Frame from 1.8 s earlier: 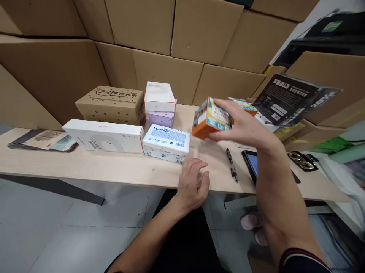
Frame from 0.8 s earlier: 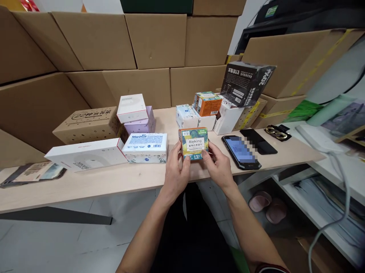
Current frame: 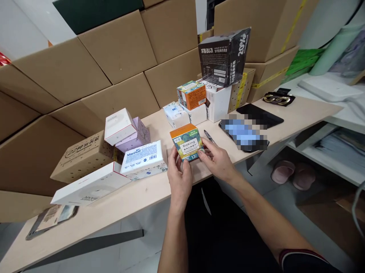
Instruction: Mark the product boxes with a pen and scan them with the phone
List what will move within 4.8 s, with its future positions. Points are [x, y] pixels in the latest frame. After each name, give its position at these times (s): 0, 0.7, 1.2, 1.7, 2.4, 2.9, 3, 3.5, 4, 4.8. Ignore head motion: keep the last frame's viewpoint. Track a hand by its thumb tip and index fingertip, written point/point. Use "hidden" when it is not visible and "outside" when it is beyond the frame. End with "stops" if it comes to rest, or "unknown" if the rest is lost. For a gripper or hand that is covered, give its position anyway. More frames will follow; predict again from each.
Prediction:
orange Bioking box: [187, 143] [188, 145] [183, 145] [183, 150] stops
black pen: [209, 137] [209, 137] [209, 137] [209, 137] [209, 137] [209, 137] [209, 137] [210, 133] [228, 137] [208, 132]
left hand: [186, 159]/[177, 146] [185, 165]/[176, 146] [188, 164]/[184, 151] [184, 166]/[176, 155] [187, 168]/[182, 158] [188, 165]/[187, 157] stops
right hand: [199, 151]/[194, 139] [197, 161]/[194, 139] [195, 161]/[195, 137] [198, 158]/[197, 137] [192, 149]/[202, 144] [198, 151]/[203, 156] [207, 146]/[206, 154] [213, 140]/[206, 134] [217, 136]/[222, 133] [190, 132]/[188, 136]

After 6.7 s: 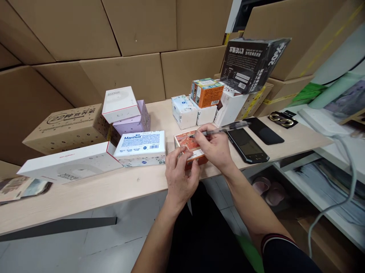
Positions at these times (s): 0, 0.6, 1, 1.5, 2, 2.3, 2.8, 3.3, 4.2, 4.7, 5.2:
orange Bioking box: [190, 146] [193, 148] [193, 148] [194, 149] [193, 151] [184, 152] [182, 151] [181, 151] [179, 152] [192, 151] [192, 151]
black pen: [222, 129] [213, 156] [208, 146] stops
rugged black phone: [246, 144] [246, 144] [246, 144] [242, 144] [227, 154] [205, 154] [203, 154] [202, 154] [200, 156] [234, 144] [240, 141]
left hand: [193, 161]/[193, 154] [193, 161]/[194, 155] [193, 161]/[194, 154] [194, 161]/[194, 154] [190, 162]/[191, 152] [188, 163]/[187, 149] [190, 164]/[187, 146] [190, 163]/[187, 146] [191, 164]/[182, 147] [192, 164]/[186, 149] [192, 164]/[187, 150]
right hand: [195, 131]/[197, 138] [210, 142]/[202, 134] [224, 142]/[230, 127] [235, 151]/[253, 137] [213, 168]/[239, 145] [197, 168]/[217, 148] [197, 169]/[217, 147] [197, 169]/[218, 145] [195, 170]/[219, 147] [223, 156]/[252, 134] [233, 149]/[252, 134]

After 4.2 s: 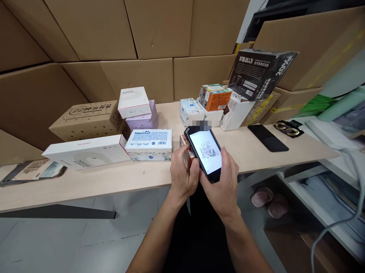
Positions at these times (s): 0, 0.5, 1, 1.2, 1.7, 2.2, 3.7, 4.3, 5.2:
orange Bioking box: [186, 148] [198, 148] [198, 148] [198, 147] [196, 141] [191, 96] [197, 99] stops
rugged black phone: [206, 152] [238, 145] [244, 145] [248, 147] stops
Manhua tissue pack: [149, 145] [149, 145] [149, 145] [149, 145] [149, 145] [149, 145] [177, 146] [180, 146] [182, 145]
left hand: [196, 160]/[188, 145] [196, 161]/[192, 147] [196, 161]/[193, 148] [195, 161]/[191, 147] [186, 163]/[184, 149] [186, 160]/[189, 153] [153, 150]/[153, 140] [165, 159]/[154, 139] [169, 153]/[170, 142]
right hand: [198, 168]/[223, 146] [226, 157]/[256, 138] [237, 152]/[256, 139] [232, 151]/[249, 137] [196, 152]/[203, 133] [188, 101]/[195, 91] [196, 138]/[192, 134] [201, 135]/[200, 139] [214, 146]/[206, 148]

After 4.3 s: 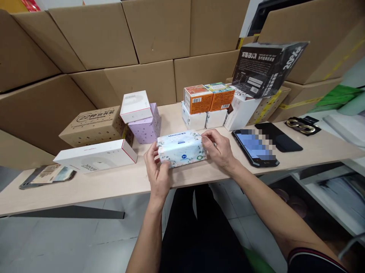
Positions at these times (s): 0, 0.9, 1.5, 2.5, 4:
black pen: hidden [216, 151] [250, 123] [201, 126] [214, 154]
left hand: [166, 162]/[155, 143] [170, 157]/[171, 145] [186, 158]/[186, 149] [189, 159]/[188, 150] [187, 160]/[185, 150]
right hand: [202, 138]/[202, 141] [218, 147]/[210, 149] [228, 122]/[225, 121] [185, 133]/[187, 138] [217, 145]/[208, 138]

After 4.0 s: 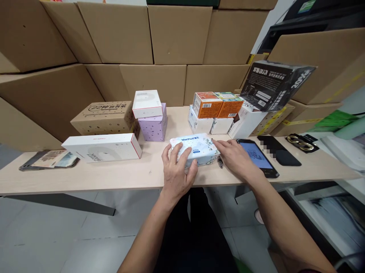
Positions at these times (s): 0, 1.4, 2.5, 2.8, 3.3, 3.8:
rugged black phone: [258, 158] [202, 148] [201, 149] [201, 149] [202, 149] [219, 149]
Manhua tissue pack: [194, 149] [183, 150] [183, 151] [183, 151] [183, 150] [190, 150]
left hand: [195, 160]/[193, 150] [188, 160]/[189, 148] [189, 158]/[188, 143] [189, 158]/[188, 143] [189, 158]/[187, 144] [189, 158]/[187, 147]
right hand: [222, 150]/[213, 142] [197, 164]/[217, 144] [196, 164]/[215, 146] [196, 164]/[215, 145] [196, 164]/[216, 145] [210, 163]/[236, 144]

